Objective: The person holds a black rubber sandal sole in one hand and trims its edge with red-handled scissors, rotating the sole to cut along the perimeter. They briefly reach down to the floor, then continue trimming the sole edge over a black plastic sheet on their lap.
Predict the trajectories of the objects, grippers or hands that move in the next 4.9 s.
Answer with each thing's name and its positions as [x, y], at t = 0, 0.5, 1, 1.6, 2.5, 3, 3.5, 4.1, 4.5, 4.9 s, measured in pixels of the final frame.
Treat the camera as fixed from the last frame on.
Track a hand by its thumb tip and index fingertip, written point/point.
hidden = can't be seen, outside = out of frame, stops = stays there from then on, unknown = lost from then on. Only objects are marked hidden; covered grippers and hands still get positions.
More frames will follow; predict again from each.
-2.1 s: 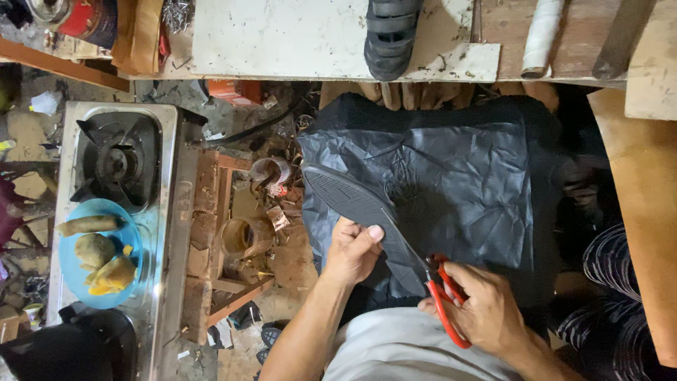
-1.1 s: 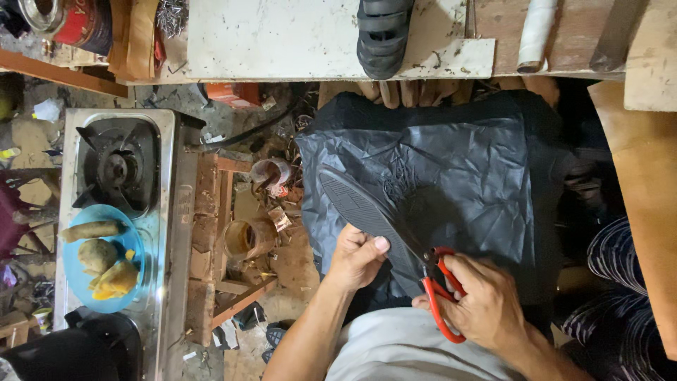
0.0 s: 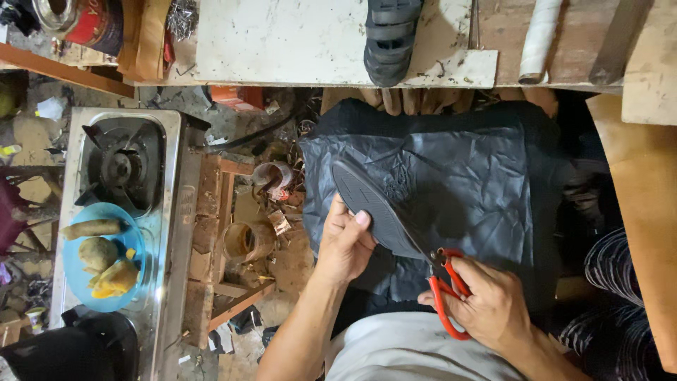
red-handled scissors: [438, 267] [439, 264] [444, 261] [444, 259] [442, 249] [466, 267] [466, 270] [480, 288] [468, 286] [475, 288]
black rubber sandal sole: [376, 212] [382, 218] [384, 218] [387, 225] [392, 238] [384, 247] [388, 257] [385, 260] [394, 272] [395, 275]
left hand: [365, 216]/[363, 188] [372, 221]/[369, 201] [371, 222]/[369, 197] [371, 225]/[377, 207] [381, 240]/[389, 219] [370, 247]/[381, 227] [376, 256]/[389, 233] [365, 262]/[383, 192] [381, 274]/[402, 201] [381, 276]/[407, 203]
right hand: [422, 294]/[445, 269] [419, 297]/[444, 261] [427, 293]/[449, 258] [427, 292]/[449, 253] [423, 292]/[447, 244] [455, 316]/[475, 263] [461, 327]/[478, 260] [491, 328]/[494, 288] [477, 337]/[481, 285] [490, 325]/[497, 291]

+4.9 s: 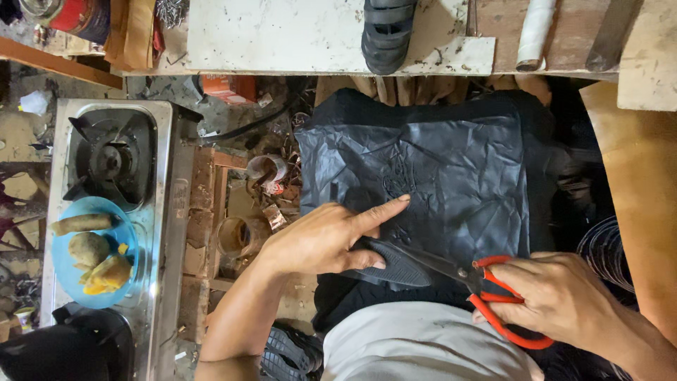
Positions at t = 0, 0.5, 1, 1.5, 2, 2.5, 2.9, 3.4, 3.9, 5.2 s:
red-handled scissors: [472, 277] [450, 231] [462, 232] [456, 242] [444, 259] [438, 266] [433, 255] [442, 272] [439, 270] [441, 275]
black rubber sandal sole: [394, 265] [415, 246] [400, 212] [393, 203] [352, 182] [347, 189] [353, 197] [355, 201] [367, 216] [373, 227]
left hand: [380, 267]/[405, 193] [401, 256]/[401, 203] [369, 217]/[371, 181] [383, 212]/[383, 184] [358, 197]/[342, 164] [352, 203]/[337, 167] [360, 214]/[345, 175] [353, 220]/[352, 184] [368, 225]/[365, 194] [369, 225]/[371, 207]
right hand: [487, 313]/[493, 280] [430, 261]/[445, 255] [436, 262]/[450, 249] [428, 255]/[449, 252] [432, 288]/[440, 261] [431, 301]/[445, 282] [420, 287]/[443, 257] [436, 305]/[449, 273] [431, 306]/[444, 266] [432, 309]/[451, 280]

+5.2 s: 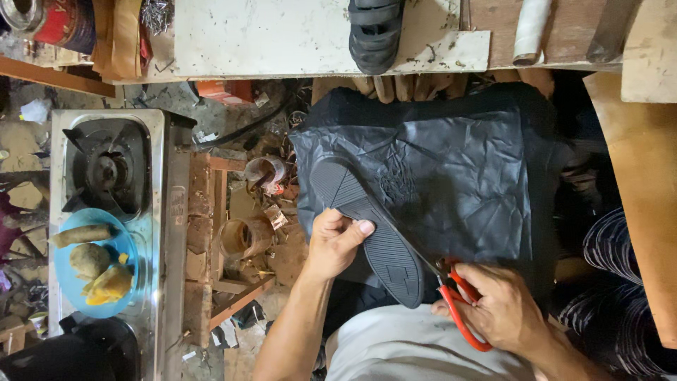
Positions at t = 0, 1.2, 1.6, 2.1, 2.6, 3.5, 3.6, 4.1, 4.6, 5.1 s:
red-handled scissors: [443, 275] [459, 266] [462, 260] [446, 259] [433, 259] [440, 260] [443, 255] [423, 244] [422, 247] [429, 248]
black rubber sandal sole: [372, 229] [398, 221] [413, 228] [388, 227] [394, 250] [381, 226] [368, 207] [374, 203] [377, 208] [381, 231]
left hand: [368, 226]/[370, 208] [392, 212]/[390, 184] [403, 216]/[404, 188] [377, 200]/[373, 168] [387, 226]/[386, 203] [357, 211]/[375, 199] [343, 194]/[363, 182] [359, 210]/[368, 185] [365, 214]/[368, 190] [370, 232]/[377, 207]
right hand: [435, 309]/[453, 279] [447, 286]/[450, 264] [448, 268]/[451, 251] [445, 286]/[440, 261] [427, 274]/[436, 259] [431, 282]/[445, 267] [434, 282]/[445, 263] [411, 275]/[429, 245] [406, 279]/[430, 246] [412, 286]/[434, 243]

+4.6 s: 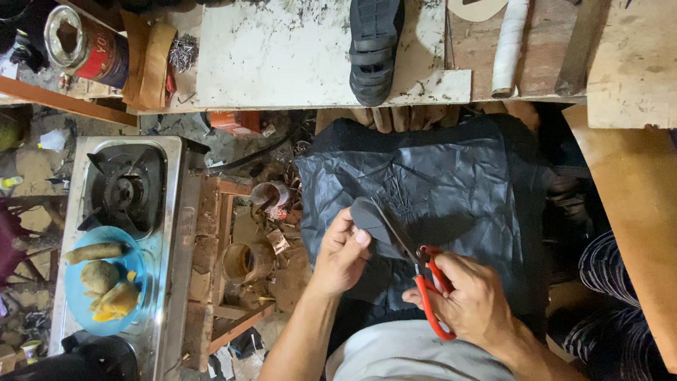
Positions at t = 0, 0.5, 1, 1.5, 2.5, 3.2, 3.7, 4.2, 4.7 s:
red-handled scissors: [420, 265] [426, 264] [440, 270] [473, 280] [451, 247] [475, 256] [480, 250] [453, 248] [449, 249]
black rubber sandal sole: [377, 228] [380, 249] [379, 247] [376, 254] [375, 278] [356, 295] [366, 276] outside outside
left hand: [365, 233]/[368, 211] [370, 250]/[376, 227] [365, 255]/[373, 230] [362, 268]/[373, 227] [352, 222]/[406, 243] [364, 236]/[399, 247] [372, 240]/[384, 200] [352, 5]/[305, 0] outside
right hand: [405, 296]/[428, 263] [411, 302]/[431, 259] [426, 312]/[454, 276] [472, 320]/[486, 285] [443, 282]/[471, 252] [481, 289]/[498, 247] [472, 281]/[498, 249] [450, 270]/[467, 256] [446, 272]/[452, 256]

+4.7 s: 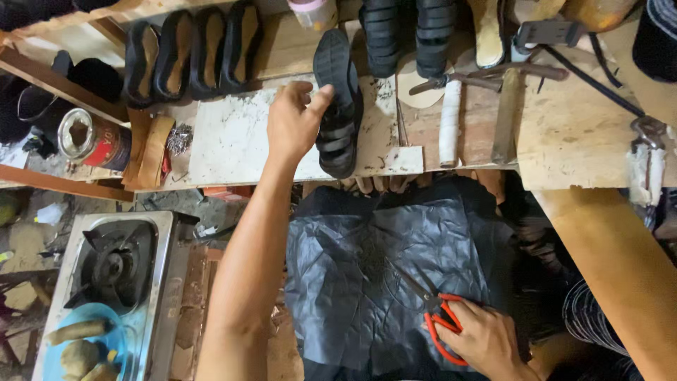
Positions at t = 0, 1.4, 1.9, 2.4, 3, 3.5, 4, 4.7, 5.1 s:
red-handled scissors: [434, 305] [549, 153] stops
black rubber sandal sole: [334, 72] [342, 85] hidden hidden hidden hidden hidden hidden hidden
stack of black rubber soles: [340, 122] [338, 126] [377, 150] [420, 262] [415, 246] outside outside outside outside
left hand: [329, 88]/[309, 88] [352, 107]/[328, 125] [366, 181]/[345, 125] [382, 298]/[370, 231] [393, 276]/[379, 230] outside/[529, 348] [454, 351]/[475, 330] [450, 340]/[470, 326] [450, 337]/[470, 324]
right hand: [434, 329]/[437, 312] [540, 172]/[569, 154] [530, 218]/[571, 187] [439, 291]/[461, 234] [421, 304]/[485, 256] outside outside outside outside

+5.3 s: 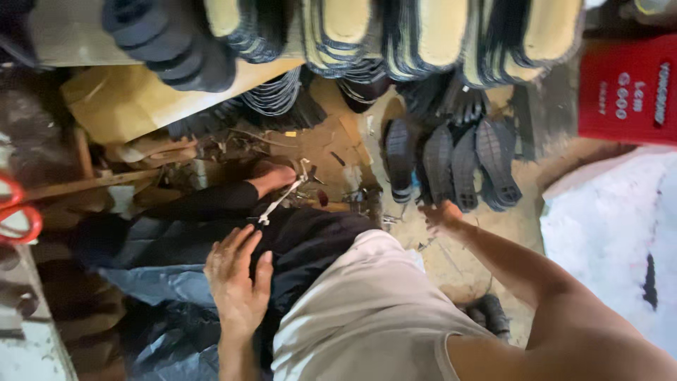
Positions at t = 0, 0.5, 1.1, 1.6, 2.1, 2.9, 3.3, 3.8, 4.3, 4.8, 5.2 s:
red-handled scissors: [13, 210] [13, 210] [13, 210] [13, 210] [13, 210] [13, 210] [13, 210] [13, 210] [13, 210] [28, 161] [35, 153]
stack of black rubber soles: [438, 166] [438, 166] [430, 173] [429, 171] [424, 175] [325, 96] [117, 375] outside [11, 379] outside outside
black rubber sandal sole: hidden hidden hidden hidden hidden hidden [163, 319] outside outside outside outside
left hand: [269, 256]/[257, 233] [269, 252]/[258, 231] [275, 247]/[263, 228] [278, 245]/[266, 226] [282, 245]/[270, 227] [279, 226]/[245, 187] [175, 341]/[168, 322] outside/[9, 374] [2, 363]/outside outside/[21, 360] outside
right hand: [407, 199]/[420, 209] [424, 190]/[425, 184] [430, 190]/[410, 188] [414, 162]/[416, 168] [412, 165]/[410, 172] [356, 96]/[352, 82] [198, 279]/[160, 248] [273, 224]/[261, 208] [211, 234]/[195, 217] [97, 139]/[66, 116] [106, 129]/[64, 104]

